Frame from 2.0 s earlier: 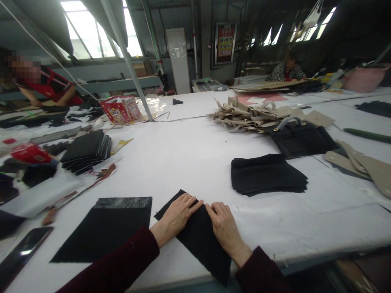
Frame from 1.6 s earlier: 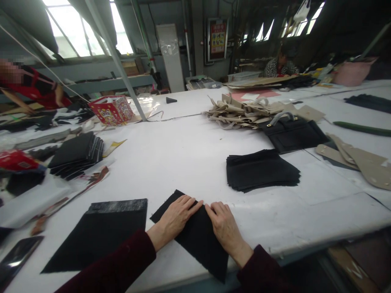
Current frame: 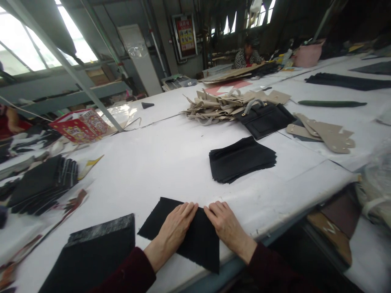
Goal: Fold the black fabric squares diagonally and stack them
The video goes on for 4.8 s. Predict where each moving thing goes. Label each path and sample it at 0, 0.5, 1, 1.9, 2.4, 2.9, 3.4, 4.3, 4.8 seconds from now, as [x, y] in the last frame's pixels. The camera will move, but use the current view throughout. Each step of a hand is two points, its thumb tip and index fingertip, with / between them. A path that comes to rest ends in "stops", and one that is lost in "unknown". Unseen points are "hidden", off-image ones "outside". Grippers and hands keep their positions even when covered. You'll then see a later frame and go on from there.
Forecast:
black fabric piece: [186, 231] [188, 230] [190, 229] [191, 228] [189, 229] [187, 231] [196, 225] [242, 158] [237, 157]
left hand: [186, 218]/[200, 206] [189, 220]/[207, 207] [188, 221]/[209, 208] [189, 221]/[210, 208] [189, 222]/[210, 208] [172, 216]/[186, 203] [183, 208]/[184, 212] [222, 150]/[222, 149] [213, 158]/[211, 150]
right hand: [209, 216]/[204, 209] [215, 218]/[208, 210] [217, 219]/[212, 213] [222, 219]/[214, 212] [219, 220]/[211, 209] [223, 225]/[212, 212] [211, 215]/[202, 200] [244, 141]/[238, 139] [242, 142]/[239, 135]

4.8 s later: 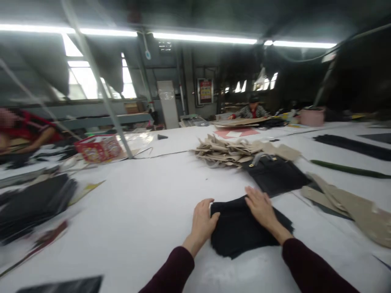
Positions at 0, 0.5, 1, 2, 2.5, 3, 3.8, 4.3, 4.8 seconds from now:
black fabric piece: [243, 225] [225, 230] stops
black fabric piece: [67, 286] [67, 286] outside outside outside outside outside outside outside
left hand: [215, 215]/[214, 204] outside outside unknown

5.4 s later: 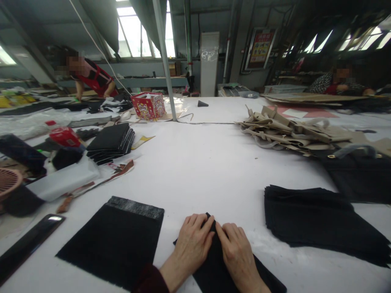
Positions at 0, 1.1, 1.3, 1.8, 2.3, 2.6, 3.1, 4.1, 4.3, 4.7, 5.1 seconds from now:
black fabric piece: [219, 264] [221, 264] [220, 265] [222, 270] [223, 272] [223, 273] [226, 276] [228, 276] stops
left hand: [210, 232]/[215, 218] [205, 223]/[214, 213] [204, 221]/[215, 210] [204, 224]/[218, 212] [208, 229]/[222, 217] [210, 232]/[225, 221] [216, 238]/[231, 229] [227, 252]/[246, 246] [230, 256]/[251, 251] [236, 262]/[256, 255] [244, 269]/[262, 263]
right hand: [223, 235]/[215, 225] [220, 225]/[215, 216] [219, 222]/[215, 214] [228, 230]/[220, 221] [237, 240]/[227, 229] [240, 244]/[230, 233] [246, 252]/[237, 240] [260, 268]/[250, 255] [264, 273]/[253, 258] [269, 279]/[258, 263] [274, 285]/[262, 269]

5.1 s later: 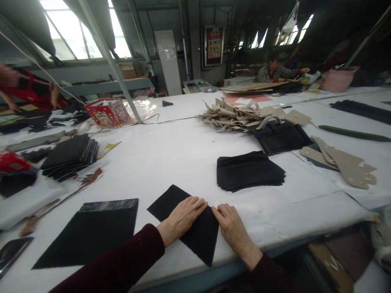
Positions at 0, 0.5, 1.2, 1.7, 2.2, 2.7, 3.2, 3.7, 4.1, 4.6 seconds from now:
black fabric piece: [189, 221] [189, 221] [188, 220] [190, 223] [196, 214] [252, 185] [239, 175] [241, 171] stops
left hand: [198, 213]/[210, 205] [201, 215]/[214, 207] [200, 217]/[212, 206] [177, 194]/[183, 190] [188, 200]/[186, 203] [239, 173]/[238, 172] [229, 157]/[230, 159] [183, 178]/[179, 177] [119, 221]/[119, 218] [116, 220]/[122, 221]
right hand: [217, 215]/[211, 209] [222, 218]/[215, 213] [219, 218]/[211, 208] [221, 220]/[212, 209] [215, 215]/[207, 197] [261, 166]/[254, 164] [249, 156]/[245, 151] [257, 162]/[256, 153] [216, 197]/[216, 188] [144, 219]/[139, 220]

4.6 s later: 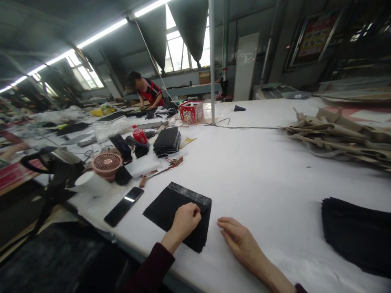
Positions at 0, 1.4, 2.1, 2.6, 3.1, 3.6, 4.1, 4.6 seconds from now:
black fabric piece: [178, 213] hidden [284, 285] outside [279, 276] [274, 268] [273, 259] [276, 256]
stack of black fabric pieces with a gray edge strip: [178, 216] [181, 218] [193, 214] [193, 214] [185, 204] stops
right hand: [228, 232]/[220, 228] [200, 208]/[200, 202] [277, 230]/[271, 243] [278, 239]/[273, 233] [274, 233]/[268, 224] [271, 227]/[264, 218] [270, 225]/[264, 223] [275, 228]/[265, 223]

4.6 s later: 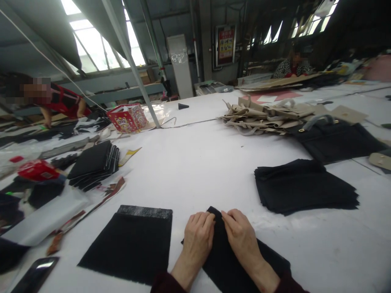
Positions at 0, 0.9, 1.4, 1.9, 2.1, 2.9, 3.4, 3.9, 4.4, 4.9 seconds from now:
black fabric piece: [227, 259] [225, 252] [222, 251] [221, 251] [219, 250] [232, 262] [233, 269] [237, 270] stops
left hand: [210, 223]/[216, 218] [210, 222]/[218, 212] [209, 223]/[216, 212] [209, 222]/[214, 211] [207, 218]/[209, 206] [209, 221]/[216, 207] [211, 226]/[221, 211] [215, 230]/[228, 217] [219, 231]/[234, 220] [227, 237]/[238, 224]
right hand: [227, 218]/[220, 216] [225, 225]/[217, 218] [224, 225]/[216, 218] [224, 225]/[215, 220] [224, 225]/[216, 220] [230, 222]/[221, 216] [235, 227]/[226, 220] [242, 233]/[234, 226] [247, 237]/[239, 231] [252, 240]/[243, 234]

